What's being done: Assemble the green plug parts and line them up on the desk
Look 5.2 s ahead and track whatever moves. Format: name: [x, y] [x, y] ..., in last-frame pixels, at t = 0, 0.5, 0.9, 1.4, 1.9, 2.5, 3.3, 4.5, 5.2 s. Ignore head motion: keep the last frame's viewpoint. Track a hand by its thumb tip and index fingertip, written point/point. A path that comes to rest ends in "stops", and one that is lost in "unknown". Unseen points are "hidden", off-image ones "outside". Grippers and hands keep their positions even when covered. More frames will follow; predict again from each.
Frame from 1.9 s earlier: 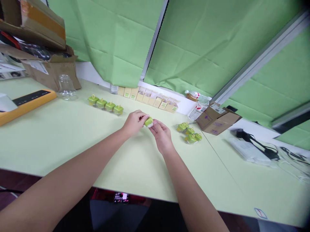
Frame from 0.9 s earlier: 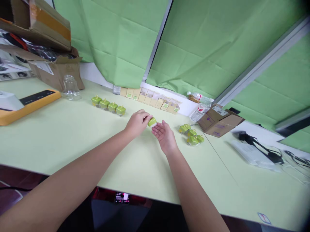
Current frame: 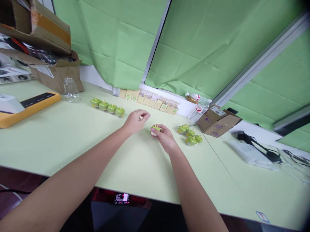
green plug cap: [156, 130] [159, 125] [153, 129] [151, 131] [143, 125] [129, 114] stops
clear plastic plug cover: hidden [145, 127] [147, 132] [149, 135] [143, 129] [136, 124] [126, 118] stops
green plug cap: [181, 130] [181, 130] [181, 130] [181, 130] [181, 130] [181, 130] [180, 130] [155, 130] [153, 129]
clear plastic plug cover: [180, 133] [180, 133] [180, 133] [180, 133] [180, 133] [180, 133] hidden [154, 133] [153, 133]
left hand: [148, 115]/[148, 116] [147, 132]/[148, 122] [151, 140]/[151, 133] [151, 138]/[151, 133] [146, 128]/[142, 125] [132, 115]/[127, 112] [153, 123]/[151, 123] [151, 123]/[152, 125] [153, 130]/[151, 122]
right hand: [152, 129]/[154, 126] [155, 126]/[159, 122] [151, 131]/[153, 124] [150, 134]/[150, 129] [153, 129]/[152, 127] [154, 129]/[153, 129] [180, 133]/[182, 130] [159, 127]/[157, 127] [153, 133]/[155, 132]

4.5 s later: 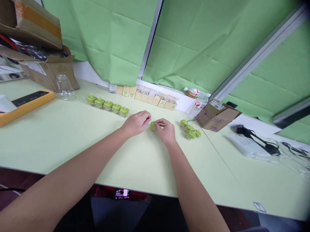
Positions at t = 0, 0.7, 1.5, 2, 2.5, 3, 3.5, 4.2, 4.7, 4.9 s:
left hand: [149, 119]/[150, 121] [150, 126]/[149, 118] [150, 130]/[151, 118] [149, 130]/[151, 118] [149, 133]/[153, 119] [150, 136]/[155, 119] [152, 133]/[153, 115] [152, 133]/[153, 118] [162, 132]/[158, 129] [162, 132]/[161, 132]
right hand: [157, 123]/[155, 123] [150, 129]/[152, 128] [151, 133]/[153, 131] [150, 134]/[153, 131] [150, 137]/[151, 135] [150, 139]/[151, 139] [154, 134]/[155, 134] [152, 135]/[153, 135] unknown

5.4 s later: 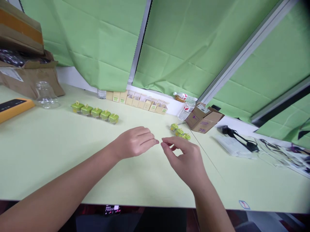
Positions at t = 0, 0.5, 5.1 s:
left hand: [154, 143]/[155, 145] [153, 142]/[148, 148] [146, 139]/[151, 143]
right hand: [164, 145]/[161, 143] [162, 145]/[161, 151] unknown

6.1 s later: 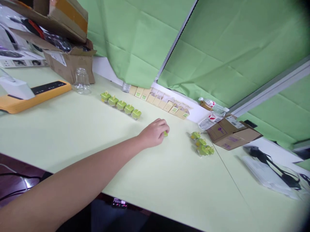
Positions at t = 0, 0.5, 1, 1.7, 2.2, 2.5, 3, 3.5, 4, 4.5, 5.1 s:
clear plastic plug cover: hidden [160, 138] [162, 139] [154, 129] [152, 127] [151, 126] [151, 126] [151, 126] hidden hidden hidden
white round plug insert: hidden hidden hidden [168, 133] [166, 139] [167, 140] [167, 141] [167, 142] [170, 143] [170, 145] [168, 138]
left hand: [162, 132]/[168, 135] [155, 124]/[161, 119] [163, 134]/[166, 126] [157, 134]/[157, 127] [160, 138]/[173, 135] [161, 139]/[174, 136] [162, 139]/[174, 136] [161, 139]/[173, 136] [160, 139]/[171, 134] [158, 132]/[167, 131] [160, 130]/[167, 130]
right hand: outside [161, 133]/[160, 128] [165, 131]/[161, 129] [172, 128]/[171, 130] [161, 136]/[161, 135] [162, 137]/[161, 136] [163, 137]/[163, 138] [163, 137]/[162, 139] [168, 142]/[170, 145] [168, 143]/[170, 145] [162, 138]/[160, 132]

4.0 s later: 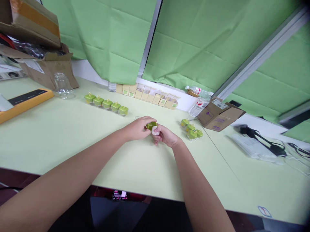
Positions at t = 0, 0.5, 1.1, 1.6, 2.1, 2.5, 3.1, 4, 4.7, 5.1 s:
green plug cap: [152, 125] [150, 126] [150, 124] [151, 122] [150, 120] [149, 121] [149, 118] [148, 117] [146, 118] [148, 120]
left hand: [147, 129]/[158, 123] [146, 124]/[154, 121] [147, 121]/[154, 120] [147, 119]/[155, 118] [148, 118]/[155, 116] [149, 118]/[152, 118] [153, 119]/[154, 120] [154, 115]/[154, 116] [152, 117]/[151, 120] [153, 118]/[152, 121]
right hand: [155, 131]/[157, 133] [155, 132]/[158, 133] [152, 129]/[149, 123] [154, 119]/[151, 120] [151, 120]/[150, 121] [151, 119]/[151, 121] [151, 122]/[149, 120] [152, 118]/[152, 118] [163, 116]/[163, 117] [162, 116]/[164, 119]

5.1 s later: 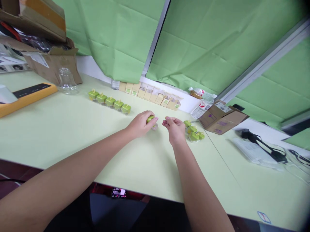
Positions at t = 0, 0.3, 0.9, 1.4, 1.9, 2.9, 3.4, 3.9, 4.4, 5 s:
green plug cap: [151, 119] [151, 119] [151, 120] [151, 120] [152, 120] [151, 118] [150, 123] [150, 126] [149, 128] [149, 129]
small thin plug pin: [165, 119] [164, 119] [161, 121] [160, 120] [160, 120] [160, 116] [154, 122] [153, 126] [152, 127] [150, 128]
left hand: [156, 118]/[155, 121] [157, 118]/[155, 121] [157, 119]/[155, 122] [157, 120]/[156, 122] [157, 121]/[157, 123] [158, 127]/[154, 115] [155, 129]/[158, 122] [157, 135]/[158, 128] [156, 137]/[157, 129] [157, 137]/[155, 130]
right hand: [165, 116]/[167, 119] [166, 115]/[168, 119] [164, 116]/[167, 119] [161, 117]/[164, 122] [161, 118]/[163, 120] [160, 118]/[161, 115] [155, 125]/[150, 125] [156, 129]/[151, 131] [153, 129]/[150, 130] [152, 130]/[148, 133]

